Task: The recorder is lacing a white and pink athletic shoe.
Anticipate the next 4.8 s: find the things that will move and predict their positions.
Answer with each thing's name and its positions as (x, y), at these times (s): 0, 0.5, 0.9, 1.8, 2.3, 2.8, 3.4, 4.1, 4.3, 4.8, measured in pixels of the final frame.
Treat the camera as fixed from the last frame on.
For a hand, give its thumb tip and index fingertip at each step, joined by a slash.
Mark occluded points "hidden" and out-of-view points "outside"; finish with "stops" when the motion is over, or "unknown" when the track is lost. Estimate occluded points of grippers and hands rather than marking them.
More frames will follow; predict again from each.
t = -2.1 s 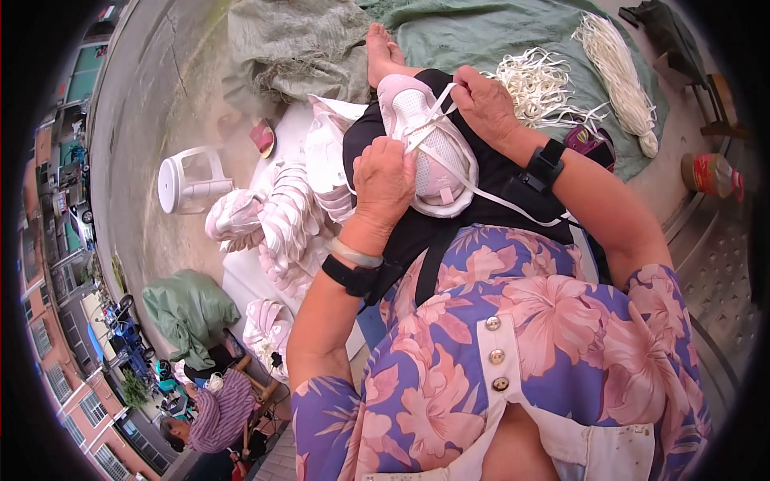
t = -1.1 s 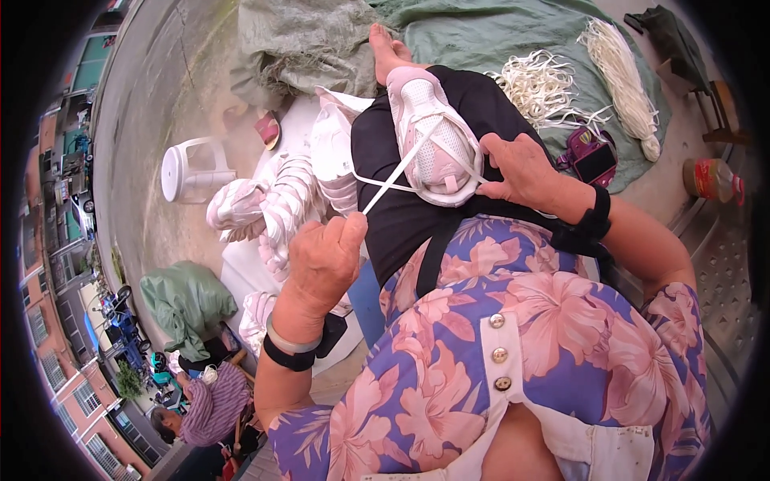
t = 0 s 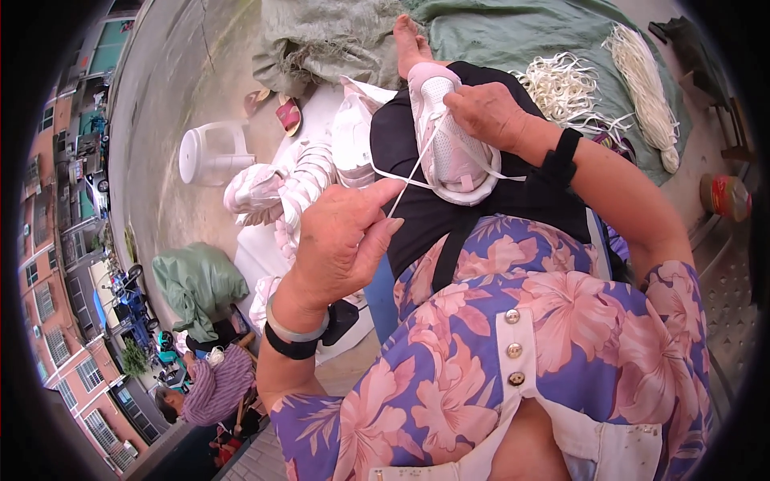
left hand: (390, 224)/(398, 183) (328, 231)/(331, 228) (287, 246)/(287, 242) (212, 293)/(211, 293) (256, 257)/(259, 263) (421, 170)/(418, 179) (408, 151)/(405, 163) (410, 155)/(412, 158) (414, 143)/(412, 147) (451, 182)/(440, 192)
right hand: (457, 117)/(452, 108) (503, 171)/(500, 139) (527, 184)/(532, 177) unknown

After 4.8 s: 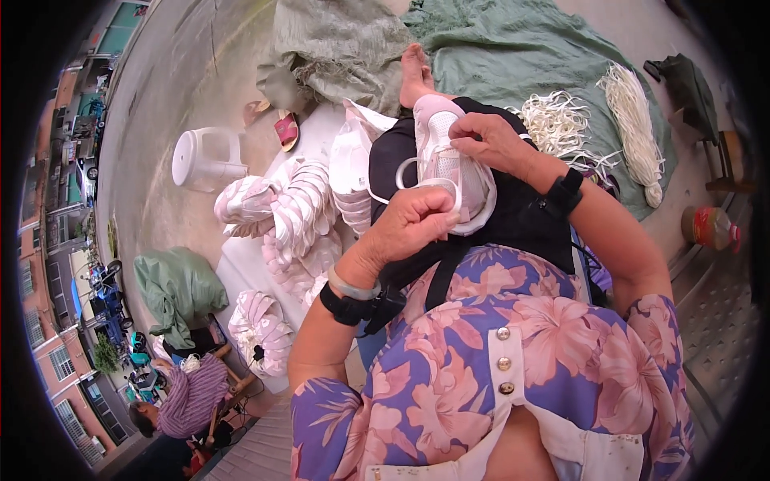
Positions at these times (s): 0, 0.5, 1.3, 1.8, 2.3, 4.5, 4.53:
white shoelace: (443, 154) (431, 175) (447, 154) (444, 155) (456, 156) (452, 151) (451, 151)
left hand: (450, 213)/(438, 222) (466, 254)/(445, 251) (343, 215)/(338, 217) (270, 221)/(271, 226) (255, 201)/(254, 207) (421, 160)/(425, 160) (421, 159)/(424, 159)
right hand: (462, 141)/(456, 140) (438, 149)/(436, 145) (645, 125)/(649, 122) (683, 174)/(682, 166) (426, 51)/(419, 47) (481, 142)/(481, 150) (481, 142)/(482, 150)

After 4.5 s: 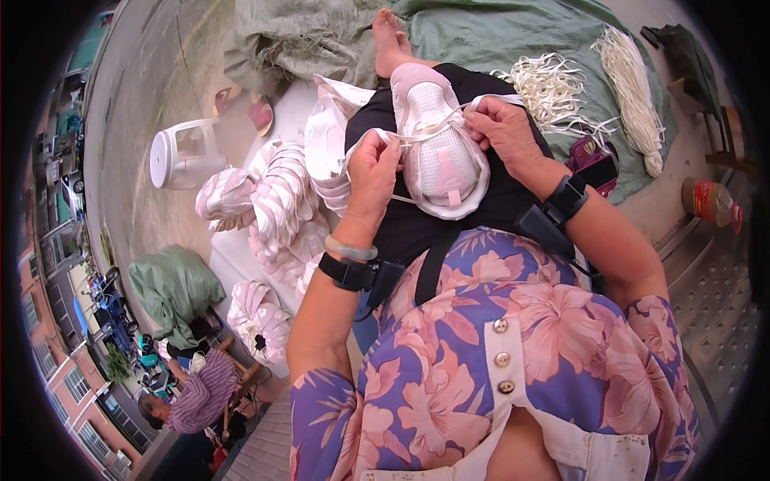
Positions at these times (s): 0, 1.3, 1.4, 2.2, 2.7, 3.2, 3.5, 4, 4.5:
white shoelace: (433, 127) (436, 124) (436, 125) (434, 125) (420, 125) (416, 129) (411, 129) (426, 126) (434, 127)
left hand: (399, 139)/(403, 138) (408, 132)/(401, 138) (408, 133)/(402, 138) (429, 163)/(407, 134) (419, 151)/(408, 135) (414, 150)/(406, 133) (408, 146)/(407, 135) (409, 149)/(391, 121) (410, 141)/(381, 120)
right hand: (466, 115)/(468, 124) (465, 125)/(476, 126) (465, 124)/(476, 126) (467, 141)/(465, 120) (430, 145)/(429, 136) (421, 147)/(428, 144) (418, 143)/(424, 141) (447, 163)/(452, 161) (597, 201)/(600, 199)

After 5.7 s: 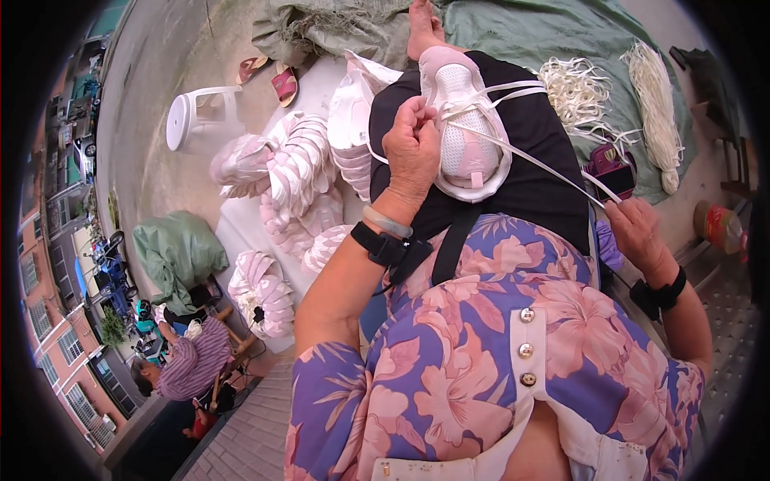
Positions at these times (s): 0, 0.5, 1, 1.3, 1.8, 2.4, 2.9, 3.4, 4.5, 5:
white shoelace: (463, 111) (470, 105) (464, 103) (480, 99) (480, 100) (470, 106) (451, 104) (468, 110) stops
left hand: (427, 121)/(424, 101) (454, 129)/(453, 108) (463, 148)/(460, 119) (475, 119)/(472, 99) (480, 124)/(476, 109) (429, 146)/(430, 141) (272, 258)/(267, 259) (388, 149)/(384, 148) (462, 132)/(449, 128) (444, 139)/(440, 141)
right hand: (612, 216)/(607, 205) (507, 142)/(507, 132) (488, 143)/(495, 101) (494, 139)/(496, 102) (498, 127)/(494, 113) (501, 132)/(494, 92) (499, 137)/(505, 121) (501, 124)/(510, 111) (469, 112)/(481, 113) (481, 106)/(494, 107)

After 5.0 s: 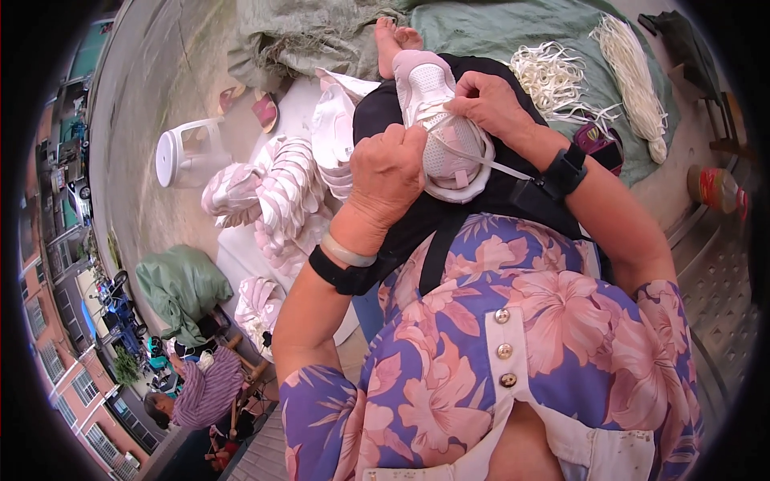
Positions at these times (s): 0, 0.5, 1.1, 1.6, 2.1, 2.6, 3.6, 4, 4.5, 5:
left hand: (416, 144)/(412, 147) (406, 169)/(396, 172) (468, 219)/(467, 216) (467, 226)/(466, 223) (371, 193)/(376, 199) (346, 189)/(346, 191) (269, 235)/(268, 237) (231, 249)/(236, 255) (396, 148)/(402, 158) (384, 128)/(395, 131)
right hand: (450, 106)/(464, 105) (469, 104)/(466, 102) (441, 136)/(441, 127) (440, 140)/(442, 130) (531, 11)/(511, 11) (588, 87)/(586, 100) (630, 139)/(628, 130) (650, 133)/(649, 135) (486, 126)/(485, 134) (475, 101)/(473, 108)

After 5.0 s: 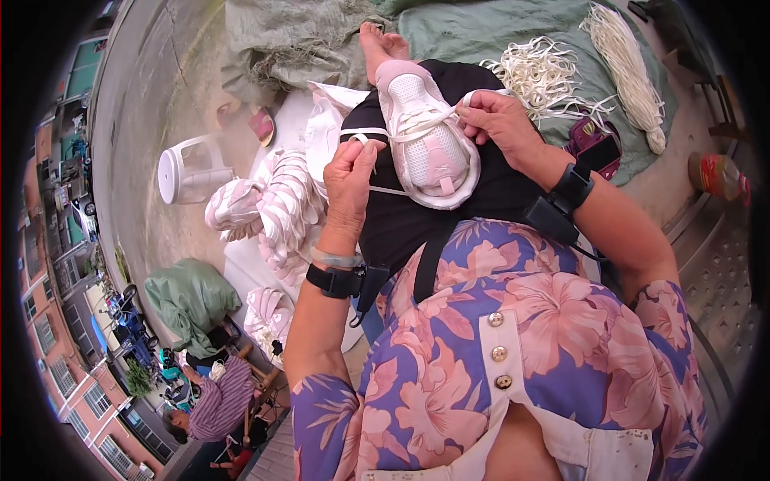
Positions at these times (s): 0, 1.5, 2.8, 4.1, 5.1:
white shoelace: (423, 121) (423, 123) (404, 121) (418, 122) (418, 122)
left hand: (371, 142)/(383, 144) (390, 135)/(388, 133) (414, 150)/(394, 132) (398, 157)/(397, 136) (362, 134)/(376, 132)
right hand: (460, 108)/(459, 115) (458, 117)/(473, 117) (419, 138)/(420, 135) (492, 141)/(500, 144) (474, 144)/(466, 128)

